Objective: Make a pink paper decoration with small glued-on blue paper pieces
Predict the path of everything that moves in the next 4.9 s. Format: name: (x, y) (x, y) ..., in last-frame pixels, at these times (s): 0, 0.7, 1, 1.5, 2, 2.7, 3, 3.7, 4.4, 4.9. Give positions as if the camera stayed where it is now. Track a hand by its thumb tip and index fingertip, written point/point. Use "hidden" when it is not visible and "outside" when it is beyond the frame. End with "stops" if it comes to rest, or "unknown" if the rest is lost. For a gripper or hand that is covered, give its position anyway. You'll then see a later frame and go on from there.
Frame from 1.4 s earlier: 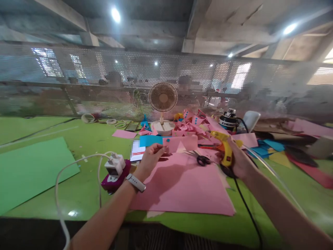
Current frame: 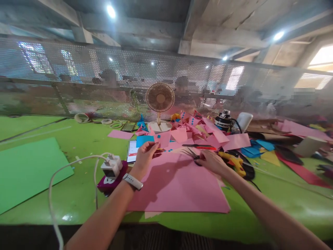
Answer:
metal tweezers: (186, 153) (185, 144) (185, 143) (182, 146) (181, 145) stops
small blue paper piece: hidden hidden hidden hidden (165, 151) (164, 142) (164, 144) (164, 143) (163, 144) (161, 144)
right hand: (197, 158)/(203, 159) (185, 138)/(187, 142) (187, 139)/(185, 144) (183, 141)/(184, 145) (186, 140)/(186, 142) (185, 136)/(184, 136) (184, 137)/(183, 138) (185, 137)/(183, 137) (183, 138)/(182, 138) (182, 139)/(181, 139)

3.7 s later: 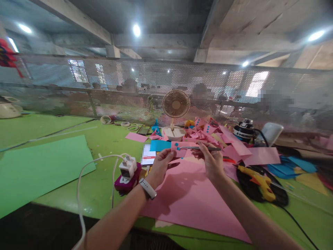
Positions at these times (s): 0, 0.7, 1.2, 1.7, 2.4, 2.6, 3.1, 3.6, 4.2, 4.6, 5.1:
pink paper strip with blue dots: (185, 149) (184, 149) (183, 149) (183, 148) (185, 150) (190, 154) (189, 157) (189, 157) (176, 135) stops
metal tweezers: (199, 149) (200, 149) (198, 150) (197, 151) (203, 152) (207, 144) (198, 155) (197, 157) (203, 162) (204, 170) (204, 173)
small blue paper piece: (178, 149) (178, 149) (176, 149) (174, 148) (176, 149) (181, 153) (184, 154) (184, 155) (168, 140) stops
left hand: (176, 152)/(175, 152) (175, 154)/(173, 153) (175, 154)/(172, 152) (174, 153)/(170, 152) (175, 154)/(172, 153) (179, 156)/(178, 155) (184, 159)/(185, 158) (186, 161)/(185, 159) (170, 146)/(168, 145) stops
right hand: (200, 144)/(198, 144) (199, 145)/(198, 145) (197, 146)/(196, 146) (197, 147)/(196, 147) (202, 147)/(198, 145) (202, 146)/(198, 141) (189, 153)/(184, 151) (190, 155)/(184, 152) (207, 168)/(198, 163) (212, 171)/(201, 162) (218, 173)/(222, 171)

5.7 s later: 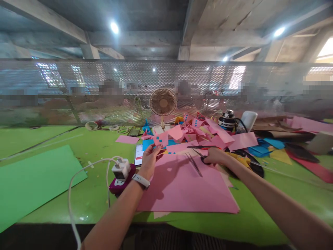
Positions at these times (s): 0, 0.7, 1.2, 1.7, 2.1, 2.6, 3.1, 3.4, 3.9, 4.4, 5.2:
yellow hot glue gun: (241, 160) (241, 160) (241, 160) (239, 154) (238, 149) (201, 152) (198, 155) (197, 155) stops
pink paper strip with blue dots: (169, 136) (169, 137) (172, 136) (173, 139) (178, 142) (181, 144) (183, 145) (183, 145) (182, 145) (182, 145) (180, 147)
small blue paper piece: (160, 141) (161, 142) (163, 140) (164, 142) (168, 144) (172, 146) (174, 147) stops
left hand: (162, 146)/(160, 144) (162, 147)/(161, 145) (165, 146)/(163, 144) (165, 147)/(164, 147) (168, 149)/(168, 150) (172, 151)/(172, 153) (173, 151)/(174, 153) (173, 152)/(175, 153) (173, 152)/(174, 152) (173, 152)/(175, 152) (174, 154)/(176, 157)
right hand: (205, 161)/(210, 164) (196, 160)/(202, 164) (247, 158)/(253, 164) unknown

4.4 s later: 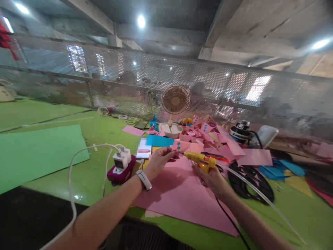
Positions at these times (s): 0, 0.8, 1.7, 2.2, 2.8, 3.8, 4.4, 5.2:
yellow hot glue gun: (202, 160) (200, 162) (240, 171) (247, 180) (250, 178) stops
pink paper strip with blue dots: (188, 147) (185, 148) (177, 138) (177, 139) stops
metal tweezers: (197, 170) (197, 170) (197, 170) (197, 170) (204, 161) (194, 133) (193, 145) (190, 148)
small blue paper piece: (178, 147) (180, 148) (168, 139) (168, 139) (167, 139) (163, 138) (164, 139) (165, 140)
left hand: (177, 152)/(178, 153) (178, 154)/(178, 158) (168, 143)/(168, 143) (168, 142)/(167, 143) (167, 143)/(166, 144) stops
right hand: (193, 166)/(197, 171) (192, 167)/(192, 162) (235, 167)/(235, 167) (242, 172)/(251, 182) (208, 159)/(208, 159) (193, 133)/(192, 133) (193, 143)/(191, 147) (189, 146)/(188, 148)

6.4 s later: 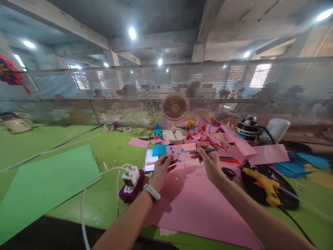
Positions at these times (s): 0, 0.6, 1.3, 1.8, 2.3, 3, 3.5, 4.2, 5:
pink paper strip with blue dots: (181, 151) (182, 150) (182, 149) (181, 149) (182, 149) (184, 150) (184, 151) (180, 148) (184, 159)
small blue paper piece: (173, 152) (174, 152) (174, 152) (174, 153) (174, 153) (176, 153) (175, 154) (171, 151) (181, 159)
small blue paper piece: (179, 154) (177, 155) (178, 155) (177, 155) (177, 155) (178, 156) (178, 156) (174, 155) (182, 163)
left hand: (173, 157)/(172, 157) (175, 157)/(174, 158) (177, 159)/(174, 159) (177, 159)/(173, 160) (177, 159)/(174, 159) (176, 159)/(175, 158) (176, 159)/(175, 159) (175, 158)/(170, 157) (184, 164)/(182, 163)
right hand: (199, 147)/(200, 147) (196, 150)/(197, 149) (196, 149)/(197, 149) (195, 150)/(196, 150) (196, 150)/(195, 149) (196, 149)/(195, 150) (196, 150)/(194, 150) (202, 149)/(198, 146) (197, 160)/(188, 150)

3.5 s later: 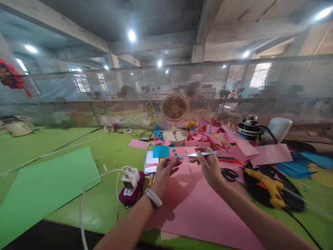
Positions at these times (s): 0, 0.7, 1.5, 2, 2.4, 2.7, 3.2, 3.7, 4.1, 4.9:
yellow hot glue gun: (268, 185) (268, 185) (268, 185) (268, 185) (268, 185) (268, 185) (268, 185) (268, 185) (267, 181) (271, 179)
pink paper strip with blue dots: (184, 152) (180, 149) (184, 161) (185, 163) (188, 162) (188, 149) (176, 161) (174, 159) (173, 158) (172, 158)
metal tweezers: (199, 154) (204, 148) (200, 154) (199, 155) (207, 150) (209, 146) (197, 154) (208, 164) (216, 185) (216, 185)
small blue paper piece: (176, 155) (172, 153) (181, 160) (181, 163) (178, 151) (176, 144) (163, 156) stops
small blue paper piece: (178, 158) (174, 156) (182, 164) (182, 168) (178, 156) (176, 149) (164, 161) stops
left hand: (177, 160)/(175, 160) (175, 160)/(171, 159) (185, 166)/(182, 164) (178, 159)/(179, 159) (176, 158)/(174, 161) (165, 154)/(169, 154) (179, 162)/(182, 161) unknown
right hand: (197, 151)/(195, 151) (203, 149)/(198, 146) (198, 161)/(188, 151) (197, 162)/(188, 153) (195, 155)/(195, 149) (202, 147)/(202, 142) (190, 156)/(190, 153) (213, 176)/(203, 175) (255, 178)/(260, 179) unknown

